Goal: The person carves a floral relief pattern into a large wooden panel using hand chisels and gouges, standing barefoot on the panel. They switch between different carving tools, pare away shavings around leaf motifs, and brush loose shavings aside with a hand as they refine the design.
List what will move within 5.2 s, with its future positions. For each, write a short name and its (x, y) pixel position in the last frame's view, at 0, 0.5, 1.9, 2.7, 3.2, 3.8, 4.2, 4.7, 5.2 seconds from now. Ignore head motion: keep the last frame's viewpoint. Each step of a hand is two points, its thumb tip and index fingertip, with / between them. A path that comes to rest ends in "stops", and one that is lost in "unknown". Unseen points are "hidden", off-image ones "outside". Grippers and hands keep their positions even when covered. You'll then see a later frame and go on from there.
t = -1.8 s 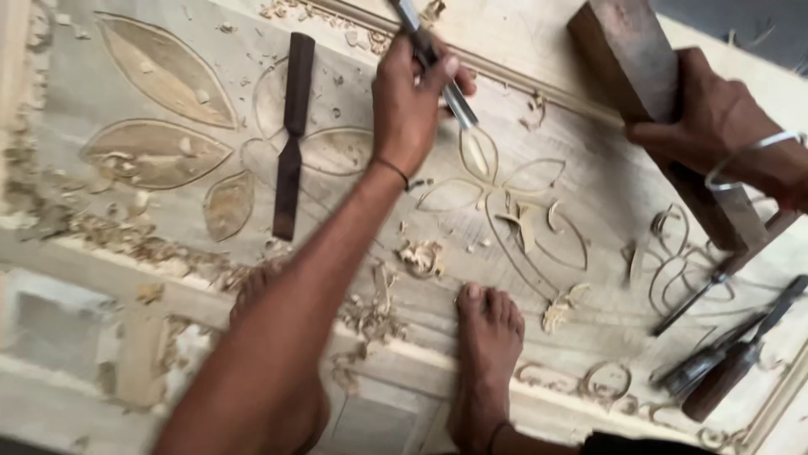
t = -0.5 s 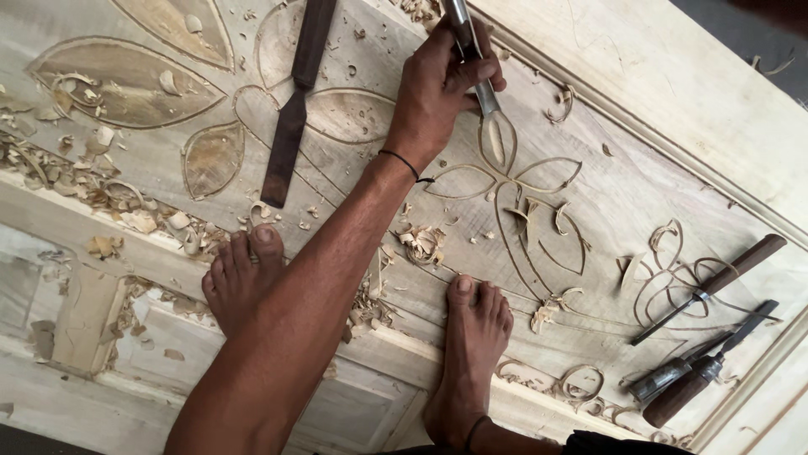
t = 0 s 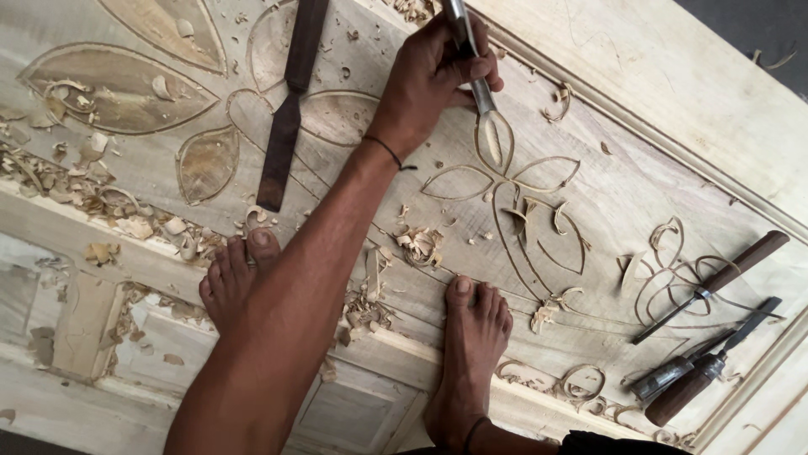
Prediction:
steel gouge with wooden handle: (470, 53) (478, 64) (474, 54) (484, 66) (485, 67) (486, 65) (487, 64) (471, 57) (475, 62)
left hand: (494, 60)/(480, 52) (496, 68)/(486, 61) (466, 29)/(465, 34) (501, 59)/(496, 53) (501, 57)/(495, 55) (502, 55)/(496, 53) (506, 60)/(498, 56) (495, 59)/(489, 49) (497, 62)/(489, 58)
right hand: (461, 300)/(455, 290) (469, 323)/(465, 281) (474, 294)/(467, 300) (471, 290)/(462, 298) (475, 288)/(464, 305) (469, 293)/(466, 297) (471, 317)/(467, 285) (468, 290)/(466, 294) (469, 327)/(471, 279)

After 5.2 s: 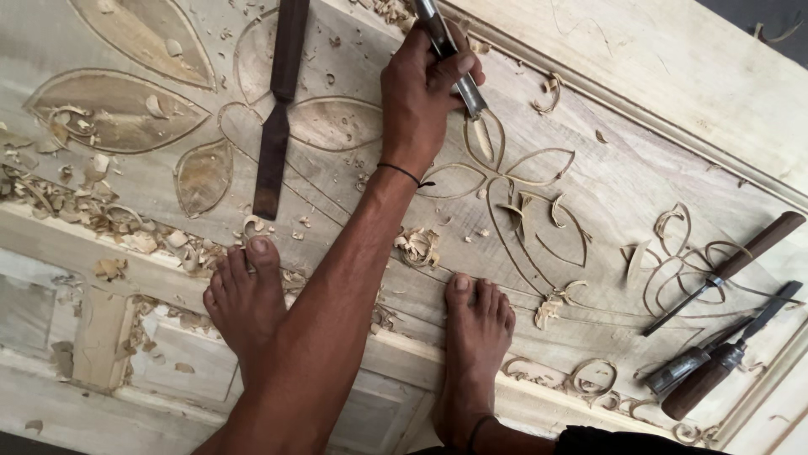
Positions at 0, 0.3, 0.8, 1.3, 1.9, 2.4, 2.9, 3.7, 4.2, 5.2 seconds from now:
steel gouge with wooden handle: (449, 53) (452, 55) (458, 59) (466, 59) (469, 57) (472, 56) (474, 54) (477, 51) (479, 52) (494, 38)
left hand: (471, 52)/(464, 48) (472, 53)/(463, 49) (475, 50)/(469, 47) (481, 50)/(472, 46) (483, 51)/(476, 42) (488, 51)/(481, 44) (490, 49)/(480, 43) (495, 48)/(482, 44) (498, 49)/(487, 43) (509, 53)/(495, 37)
right hand: (461, 328)/(460, 278) (461, 327)/(463, 275) (461, 326)/(463, 274) (459, 327)/(461, 276) (455, 329)/(457, 278) (452, 329)/(453, 281) (450, 330)/(452, 281) (447, 329)/(449, 280) (445, 331)/(446, 282) (438, 329)/(440, 281)

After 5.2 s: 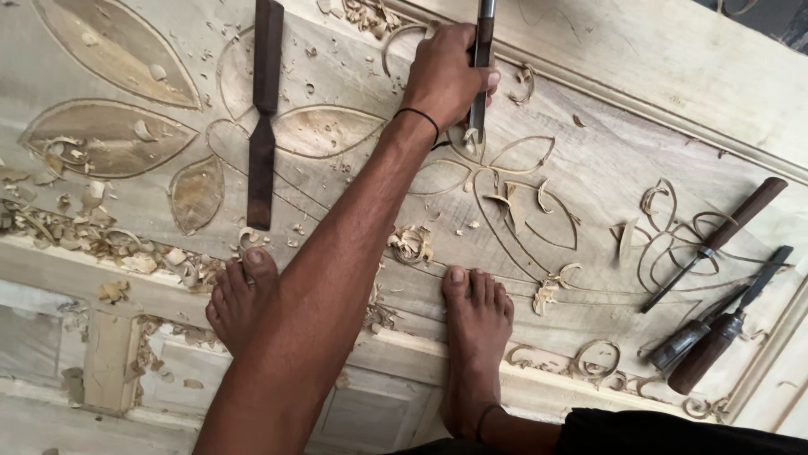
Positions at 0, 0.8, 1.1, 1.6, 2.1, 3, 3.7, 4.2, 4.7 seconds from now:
steel gouge with wooden handle: (482, 61) (504, 58) (506, 60) (500, 60) (419, 43) (447, 46) (455, 51) stops
left hand: (497, 71)/(484, 60) (512, 79)/(495, 66) (516, 78)/(502, 66) (516, 77)/(508, 65) (445, 50)/(434, 40) (465, 37)/(453, 29) (471, 50)/(460, 40) (468, 38)/(455, 28) (471, 46)/(458, 37)
right hand: (460, 310)/(458, 269) (457, 309)/(453, 273) (457, 298)/(453, 277) (457, 301)/(457, 275) (468, 294)/(463, 270) (465, 316)/(466, 267) (465, 294)/(463, 272) (467, 291)/(463, 268) (465, 298)/(461, 277)

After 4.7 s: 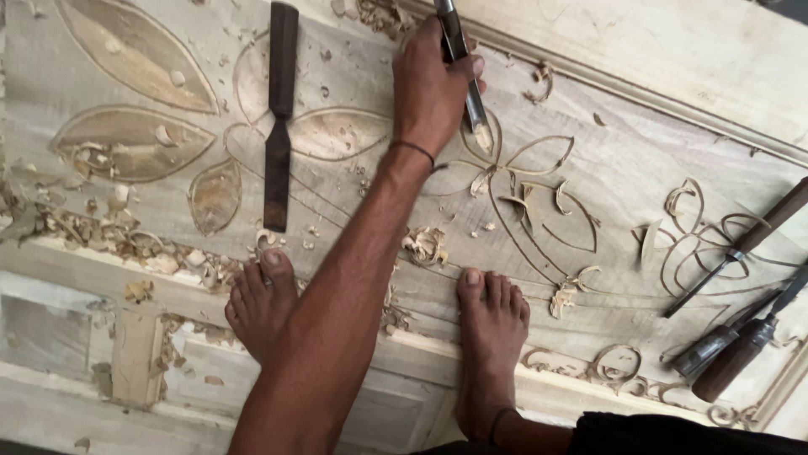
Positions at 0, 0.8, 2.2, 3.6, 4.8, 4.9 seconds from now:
steel gouge with wooden handle: (460, 56) (448, 55) (470, 59) (431, 47) (224, 62) (224, 62)
wide dark flat chisel: (280, 118) (280, 118) (280, 118) (280, 118) (329, 85) (348, 80)
left hand: (476, 55)/(463, 45) (463, 49)/(450, 33) (487, 65)/(473, 53) (453, 48)/(439, 36) (329, 34)/(294, 15) (333, 24)/(300, 14)

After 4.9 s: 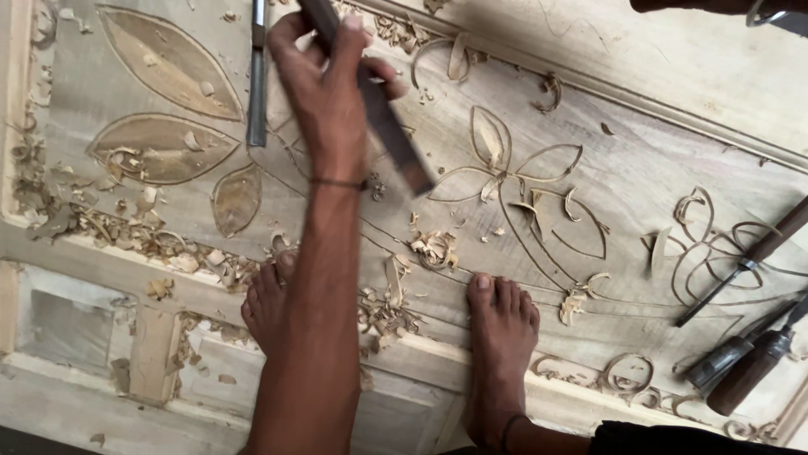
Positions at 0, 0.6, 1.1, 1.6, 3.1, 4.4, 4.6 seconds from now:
wide dark flat chisel: (369, 91) (437, 59) (430, 54) (444, 57) (460, 69) (472, 77) (474, 78)
left hand: (355, 40)/(323, 31) (464, 53)/(441, 15) (461, 59)/(455, 52) (465, 53)/(458, 43) (469, 55)/(468, 45) (482, 68)/(478, 58) (483, 63)/(482, 58)

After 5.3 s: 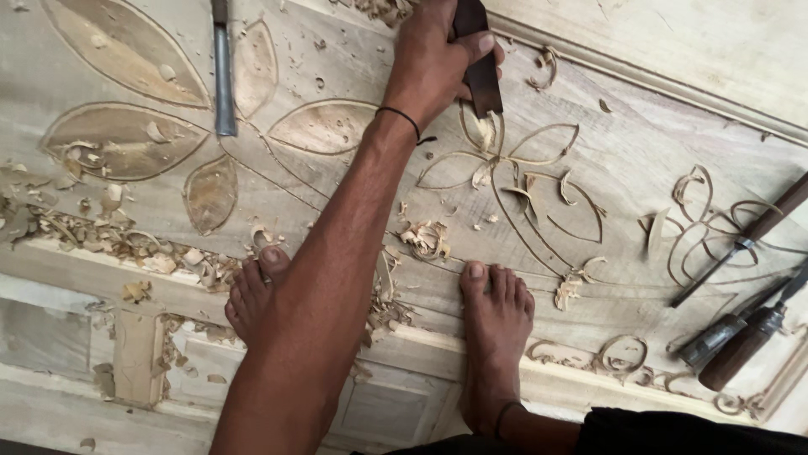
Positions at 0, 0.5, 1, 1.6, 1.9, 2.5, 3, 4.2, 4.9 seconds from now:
wide dark flat chisel: (477, 53) (463, 46) (420, 32) (605, 203) (646, 209) (547, 271) (510, 288) (510, 272) (509, 268)
wooden block mallet: hidden hidden (696, 79) (687, 98) stops
left hand: (486, 32)/(486, 8) (471, 31)/(468, 19) (432, 13)/(435, 18) (519, 116)/(517, 73) (482, 259)/(492, 244) (363, 177)/(346, 174) (517, 213)/(520, 227) (518, 193)/(526, 206) (516, 187)/(525, 201)
right hand: (471, 310)/(473, 267) (472, 313)/(474, 266) (473, 309)/(471, 271) (628, 225)/(635, 244) (659, 233)/(626, 242) (560, 278)/(534, 293) (515, 274)/(484, 298) (510, 249)/(486, 282) (505, 256)/(491, 290)

